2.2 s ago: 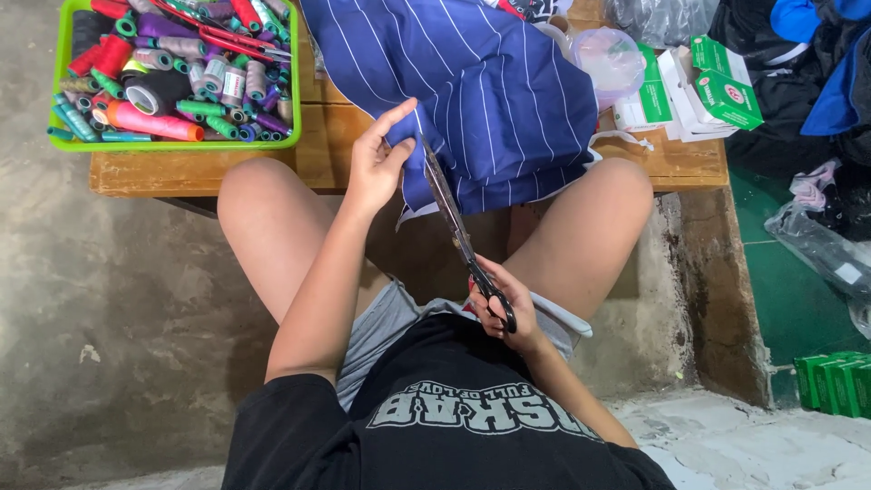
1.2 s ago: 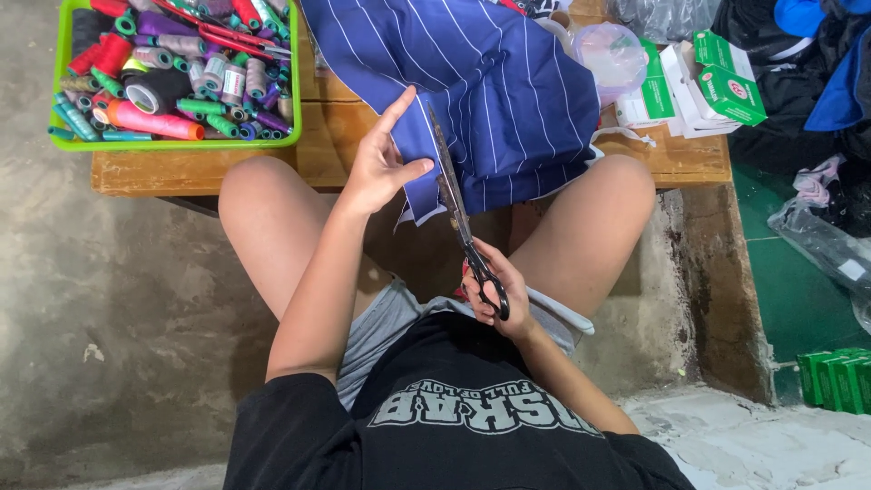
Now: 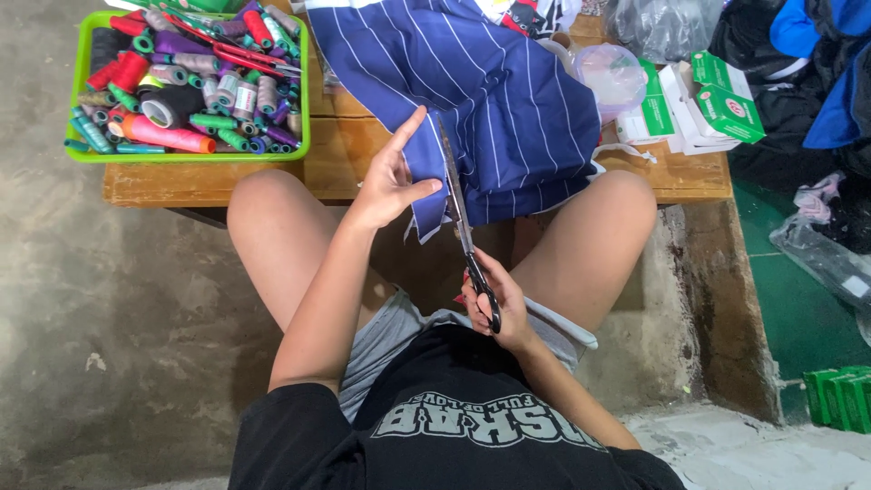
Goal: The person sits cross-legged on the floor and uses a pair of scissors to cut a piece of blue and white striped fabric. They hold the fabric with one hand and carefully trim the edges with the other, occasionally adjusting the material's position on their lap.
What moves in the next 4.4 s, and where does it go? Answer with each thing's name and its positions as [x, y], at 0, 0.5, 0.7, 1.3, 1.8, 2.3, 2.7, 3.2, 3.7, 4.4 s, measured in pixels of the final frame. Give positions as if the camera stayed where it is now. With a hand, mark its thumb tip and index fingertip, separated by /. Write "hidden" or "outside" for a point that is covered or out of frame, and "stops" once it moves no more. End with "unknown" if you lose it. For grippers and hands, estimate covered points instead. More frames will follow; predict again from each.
left hand: [434, 187]/[414, 109] [436, 192]/[419, 109] [435, 193]/[418, 109] [439, 194]/[422, 109] [437, 191]/[420, 112] [438, 187]/[421, 113] [426, 146]/[428, 112] [438, 184]/[423, 104] [438, 192]/[427, 108] [439, 194]/[420, 101]

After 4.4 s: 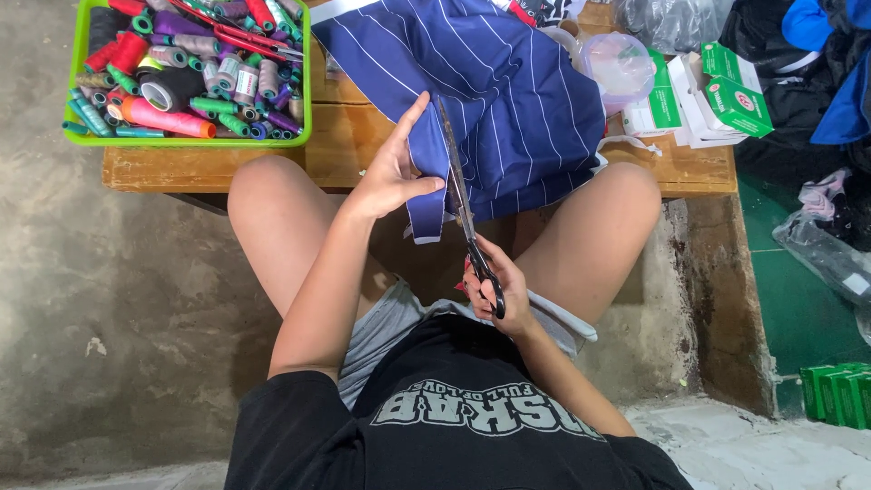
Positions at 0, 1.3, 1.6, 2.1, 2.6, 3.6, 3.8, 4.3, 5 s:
black-handled scissors: [465, 216] [464, 237] [463, 230] [462, 218] [461, 216] [461, 215] [460, 220] [461, 232] [455, 220]
left hand: [443, 184]/[423, 88] [409, 157]/[422, 104] [431, 157]/[413, 94] [441, 176]/[419, 94] [442, 176]/[414, 91] [442, 176]/[415, 92] [417, 141]/[397, 89] [421, 155]/[407, 90] [433, 170]/[409, 92]

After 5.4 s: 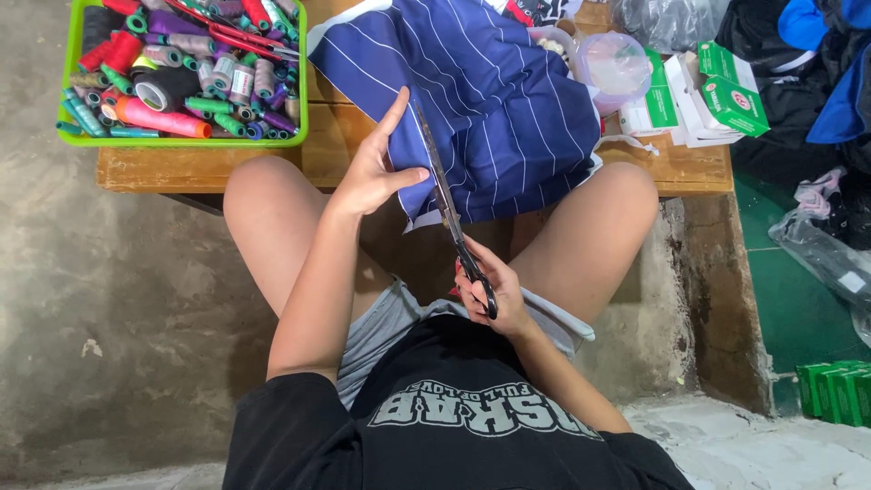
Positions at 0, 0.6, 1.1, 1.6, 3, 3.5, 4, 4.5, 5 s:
black-handled scissors: [453, 220] [453, 219] [455, 219] [455, 243] [446, 228] [447, 217] stops
left hand: [431, 170]/[406, 91] [433, 174]/[409, 91] [431, 165]/[412, 93] [411, 144]/[391, 82] [411, 161]/[394, 86] [420, 170]/[388, 83] stops
right hand: [466, 283]/[459, 236] [467, 283]/[462, 236] [467, 283]/[464, 237] [489, 303]/[464, 255] [461, 277]/[452, 235] [465, 258]/[450, 225] [470, 278]/[451, 226] [464, 265]/[454, 227] [463, 267]/[454, 227]

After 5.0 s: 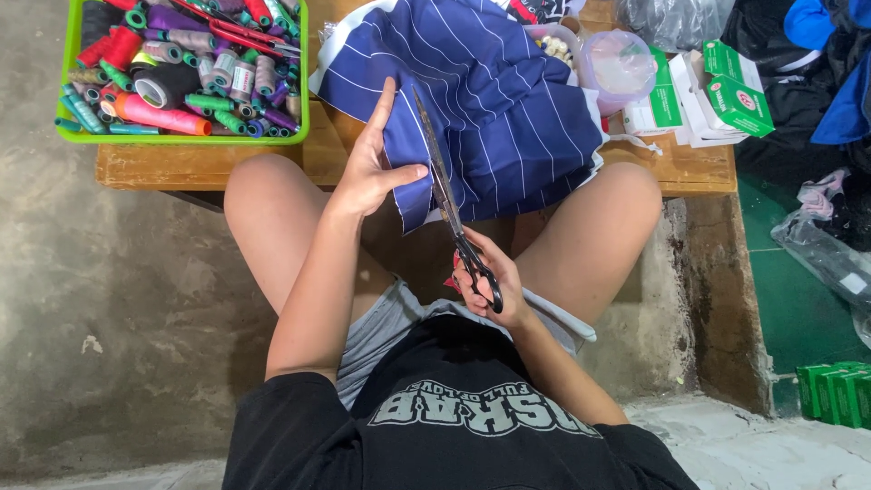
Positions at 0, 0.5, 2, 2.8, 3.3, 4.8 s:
black-handled scissors: [452, 214] [453, 213] [460, 220] [462, 248] [454, 232] [451, 215]
left hand: [429, 169]/[391, 80] [429, 170]/[392, 80] [417, 139]/[407, 93] [405, 143]/[397, 88] [422, 171]/[401, 87] [432, 173]/[398, 83]
right hand: [465, 267]/[457, 226] [467, 268]/[460, 226] [471, 283]/[473, 231] [524, 303]/[470, 267] [477, 285]/[464, 244] [458, 274]/[458, 231]

